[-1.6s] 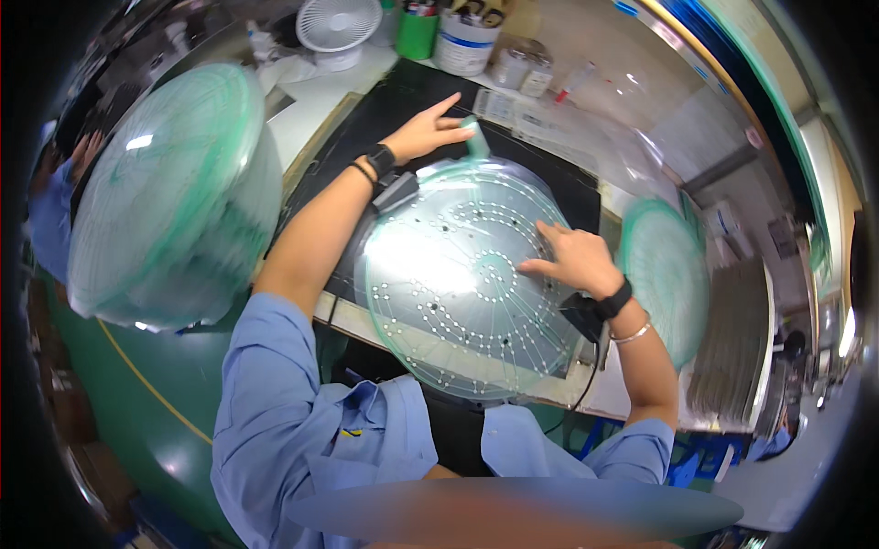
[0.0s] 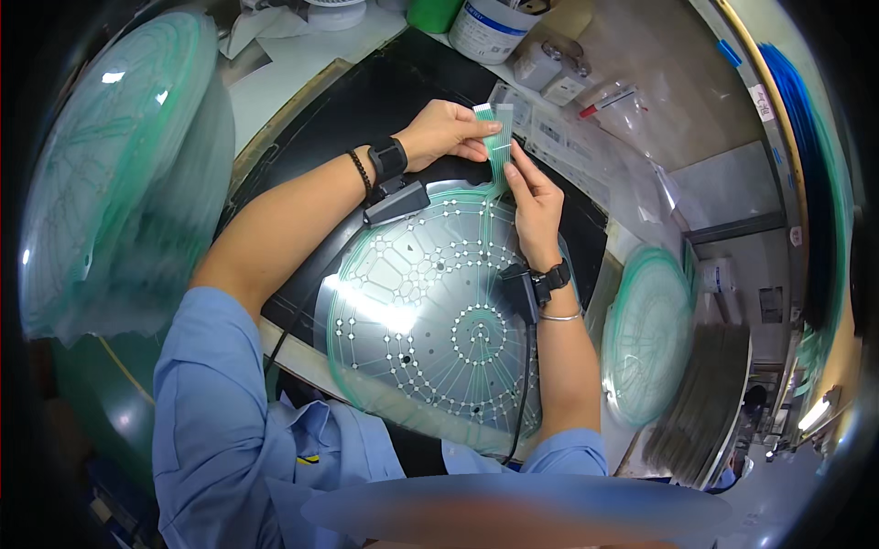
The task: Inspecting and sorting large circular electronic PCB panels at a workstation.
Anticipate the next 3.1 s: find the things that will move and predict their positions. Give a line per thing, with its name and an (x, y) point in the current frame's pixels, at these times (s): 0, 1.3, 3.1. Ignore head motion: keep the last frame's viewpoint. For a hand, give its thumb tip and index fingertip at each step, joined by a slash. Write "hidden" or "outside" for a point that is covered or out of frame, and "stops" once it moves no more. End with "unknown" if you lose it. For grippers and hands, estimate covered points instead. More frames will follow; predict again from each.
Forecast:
round translucent green circuit panel: (446, 323) (510, 269) (519, 184)
left hand: (499, 126)/(489, 139) (407, 184)/(439, 172) (389, 91)/(408, 57)
right hand: (509, 168)/(512, 145) (639, 264)/(641, 250) (570, 523)/(578, 518)

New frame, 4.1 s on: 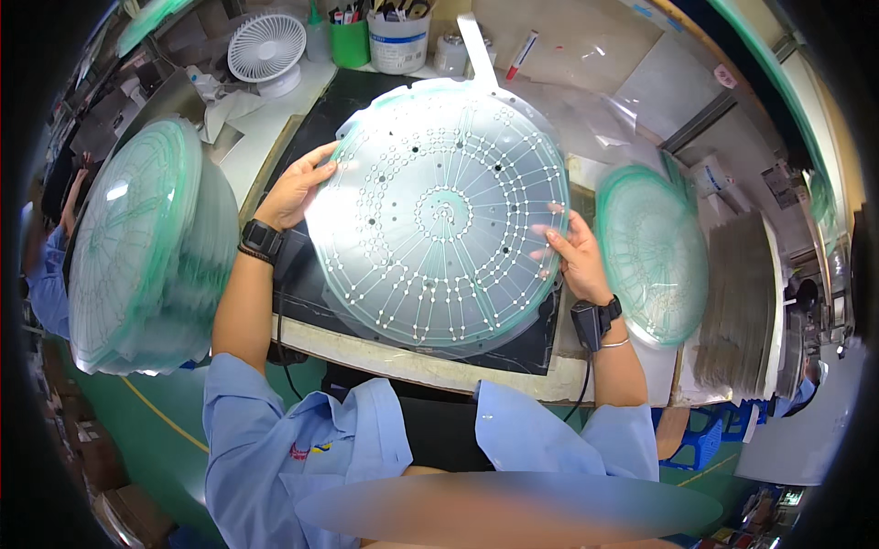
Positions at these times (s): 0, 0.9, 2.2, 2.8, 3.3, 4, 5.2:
round translucent green circuit panel: (441, 215) (431, 204) (483, 145) (465, 193) (460, 178) (450, 175) (442, 174)
left hand: (334, 162)/(346, 143) (322, 160)/(327, 139) (341, 169)/(348, 129) (320, 150)/(353, 138) (337, 160)/(349, 139) (333, 158)/(341, 136) (330, 158)/(336, 136)
right hand: (554, 232)/(551, 209) (591, 224)/(557, 212) (582, 228)/(594, 199) (576, 207)/(575, 182) (559, 214)/(564, 190) (555, 229)/(566, 193) (594, 221)/(569, 196)

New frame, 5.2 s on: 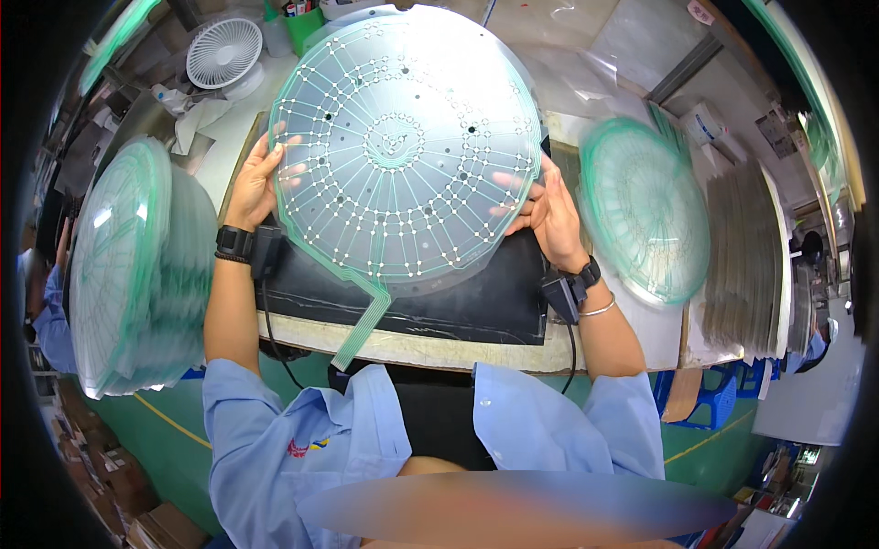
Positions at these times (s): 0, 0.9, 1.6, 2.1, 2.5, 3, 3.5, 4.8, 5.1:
round translucent green circuit panel: (401, 145) (409, 151) (423, 148) (446, 104) (235, 136) (106, 264) (112, 250) stops
round translucent green circuit panel: (644, 209) (644, 209) (644, 209) (644, 209) (644, 209) (644, 209) (640, 204) (426, 256) (424, 268)
left hand: (278, 147)/(285, 125) (283, 150)/(291, 126) (280, 148)/(295, 131) (323, 177)/(340, 177) (99, 248)/(117, 236) (65, 337)/(67, 328) (56, 398)/(51, 379) (355, 101)/(370, 111) (352, 105)/(368, 109)
right hand: (559, 170)/(531, 148) (530, 175)/(513, 160) (521, 184)/(521, 150) (520, 181)/(530, 146) (510, 184)/(503, 164) (499, 197)/(490, 182) (627, 255)/(642, 223) (373, 143)/(383, 111) (397, 143)/(398, 109)

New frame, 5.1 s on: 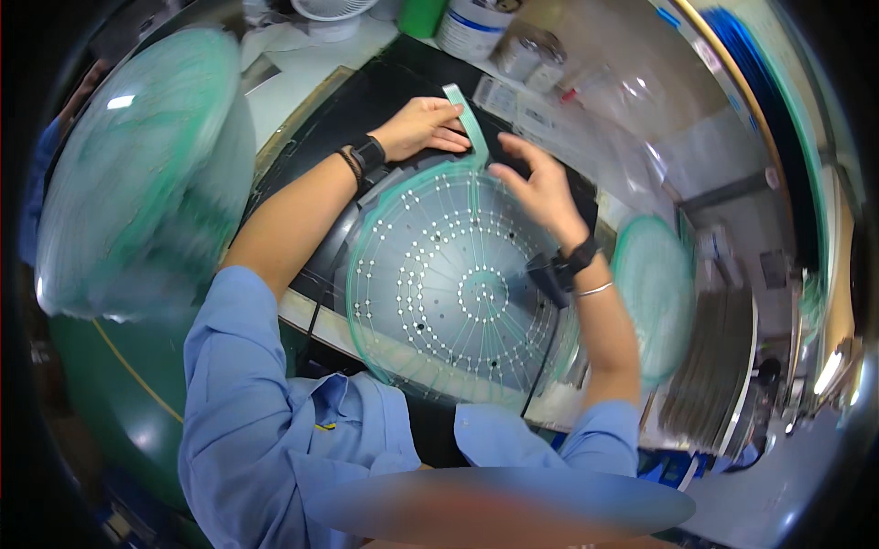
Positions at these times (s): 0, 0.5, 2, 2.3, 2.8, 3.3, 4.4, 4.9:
round translucent green circuit panel: (460, 285) (407, 236) (383, 130) (385, 136) (403, 164) (412, 188) (478, 272) (474, 274)
left hand: (467, 111)/(473, 120) (414, 90)/(427, 87) (421, 68)/(417, 66) (421, 70)/(419, 70) (427, 79)/(428, 78) (419, 76)/(425, 79) (449, 76)/(455, 82) (469, 96)/(471, 103)
right hand: (499, 170)/(510, 138) (612, 441)/(622, 401) (360, 515)/(361, 515) (430, 535)/(429, 529) (532, 547)/(535, 548) outside/(668, 542) (475, 139)/(485, 111) (476, 139)/(482, 115)

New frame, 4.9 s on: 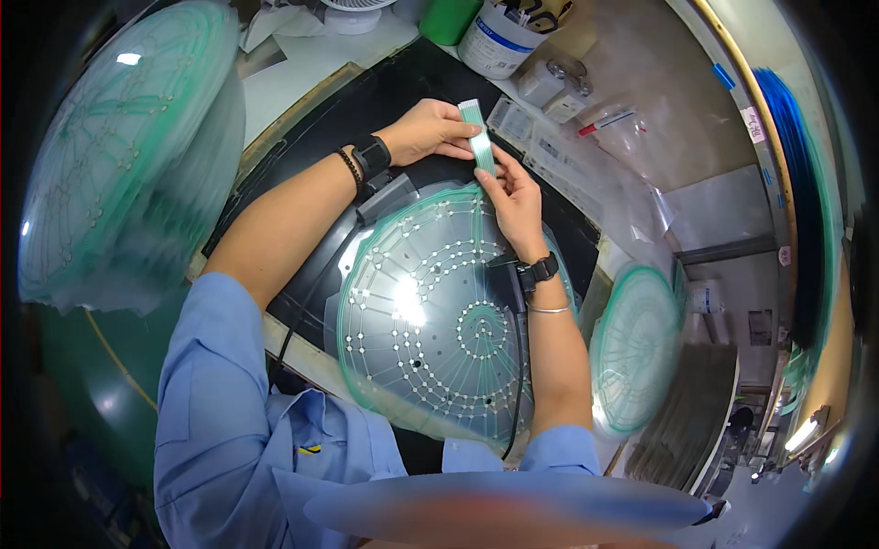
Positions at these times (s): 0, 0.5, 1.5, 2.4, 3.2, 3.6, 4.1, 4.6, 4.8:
round translucent green circuit panel: (453, 316) (445, 316) (489, 290) (488, 242) (489, 240) (489, 236) (494, 228) (529, 224) (581, 187)
left hand: (479, 125)/(479, 132) (482, 117)/(477, 131) (416, 223)/(435, 210) (389, 142)/(405, 133) (385, 139)/(402, 130) (384, 144)/(402, 135) (391, 145)/(410, 142) (401, 171)/(427, 149) (406, 184)/(430, 145)
right hand: (479, 174)/(489, 147) (496, 188)/(486, 185) (604, 224)/(604, 213) (597, 319)/(578, 294) (592, 323)/(576, 294) (547, 345)/(559, 302) (563, 332)/(589, 293) (600, 329)/(625, 305) (639, 322)/(658, 308)

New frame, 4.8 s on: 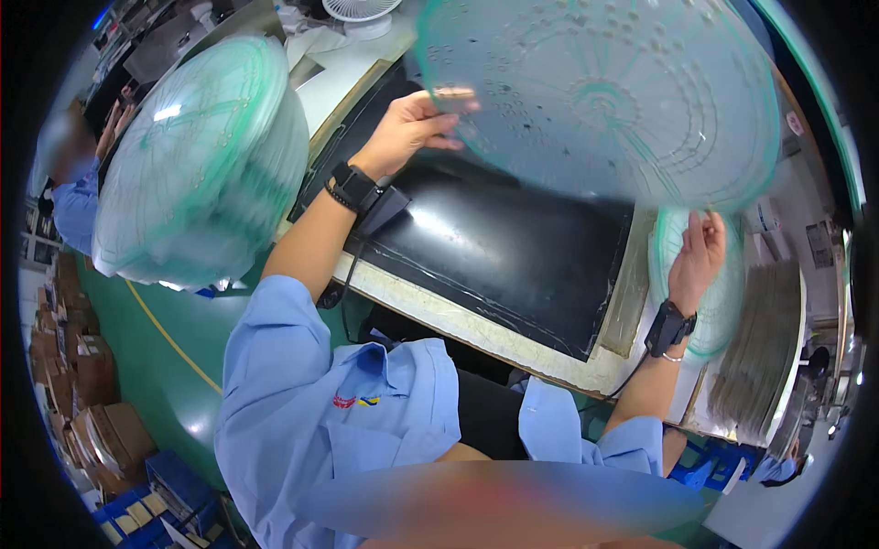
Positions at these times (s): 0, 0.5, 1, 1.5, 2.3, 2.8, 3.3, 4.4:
round translucent green circuit panel: (599, 100) (548, 172) (547, 160) (550, 156) (545, 169) (539, 163) (566, 143) (187, 139)
left hand: (459, 125)/(471, 96) (440, 105)/(463, 101) (442, 108)/(456, 92) (432, 109)/(442, 91) (432, 108)/(441, 92) (431, 110)/(443, 94) (456, 123)/(475, 126) (91, 224)/(97, 212)
right hand: (692, 220)/(706, 206) (647, 215)/(650, 194) (642, 213)/(646, 197) (676, 221)/(659, 194) (675, 221)/(649, 193) (628, 229)/(633, 203) (627, 221)/(646, 196) (604, 224)/(607, 203)

